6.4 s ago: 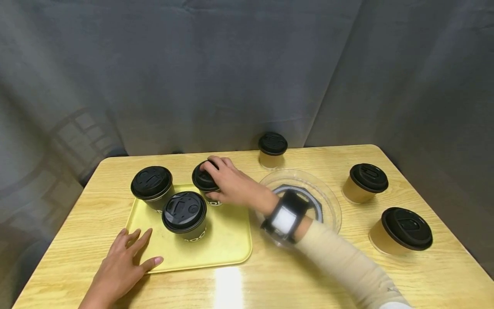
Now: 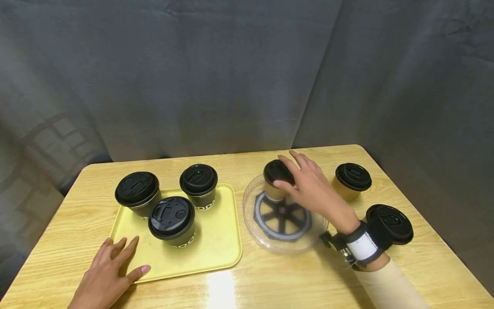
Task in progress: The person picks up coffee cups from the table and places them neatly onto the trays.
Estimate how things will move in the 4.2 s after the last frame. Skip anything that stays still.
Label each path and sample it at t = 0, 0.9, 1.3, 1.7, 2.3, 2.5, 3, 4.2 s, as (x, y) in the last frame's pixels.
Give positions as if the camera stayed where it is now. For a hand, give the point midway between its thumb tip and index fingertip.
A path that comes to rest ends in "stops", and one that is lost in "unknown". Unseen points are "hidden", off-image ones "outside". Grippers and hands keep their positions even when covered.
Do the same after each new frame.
brown coffee cup with black lid: (350, 182) (350, 182) (350, 182) (350, 182) (347, 182) (346, 180) (344, 176) (296, 204)
right hand: (280, 170) (336, 162) (344, 165) (342, 167) (344, 169) (344, 167) (339, 165) (290, 195)

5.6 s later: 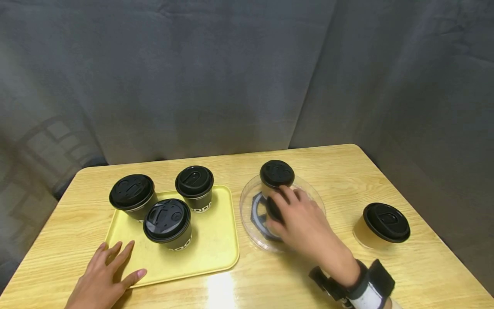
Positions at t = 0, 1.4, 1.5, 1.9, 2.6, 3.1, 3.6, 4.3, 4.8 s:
brown coffee cup with black lid: (282, 212) (302, 212) stops
left hand: (137, 257) (143, 239) (151, 238) (185, 231) (248, 234) (261, 230) (267, 236) (265, 243) (263, 244)
right hand: (271, 209) (308, 179) (311, 178) (319, 173) unknown

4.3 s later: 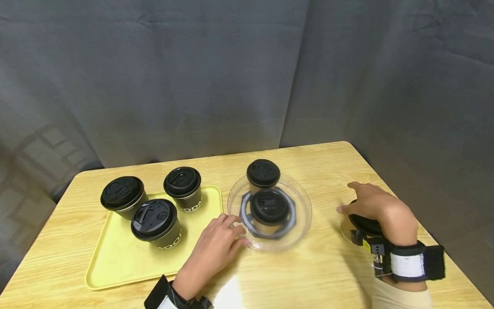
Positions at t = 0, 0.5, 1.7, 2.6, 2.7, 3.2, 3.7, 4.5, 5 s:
brown coffee cup with black lid: (367, 222) (368, 222) (362, 213) (335, 194) (331, 194) (315, 196) (302, 206) (288, 216) (286, 219)
left hand: (250, 241) (248, 242) (242, 229) (235, 213) (234, 210) (233, 204) (235, 197) (238, 191) (246, 188)
right hand: (351, 199) (357, 206) (353, 202) (327, 189) (323, 189) (309, 197) (293, 205) (279, 215) (275, 219)

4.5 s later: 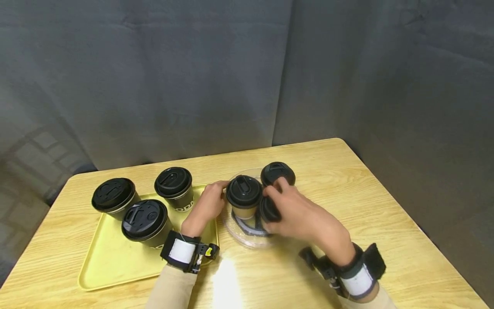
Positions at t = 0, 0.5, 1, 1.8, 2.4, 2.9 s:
left hand: (229, 190) (238, 187) (239, 185) (238, 186) (231, 184) (228, 183)

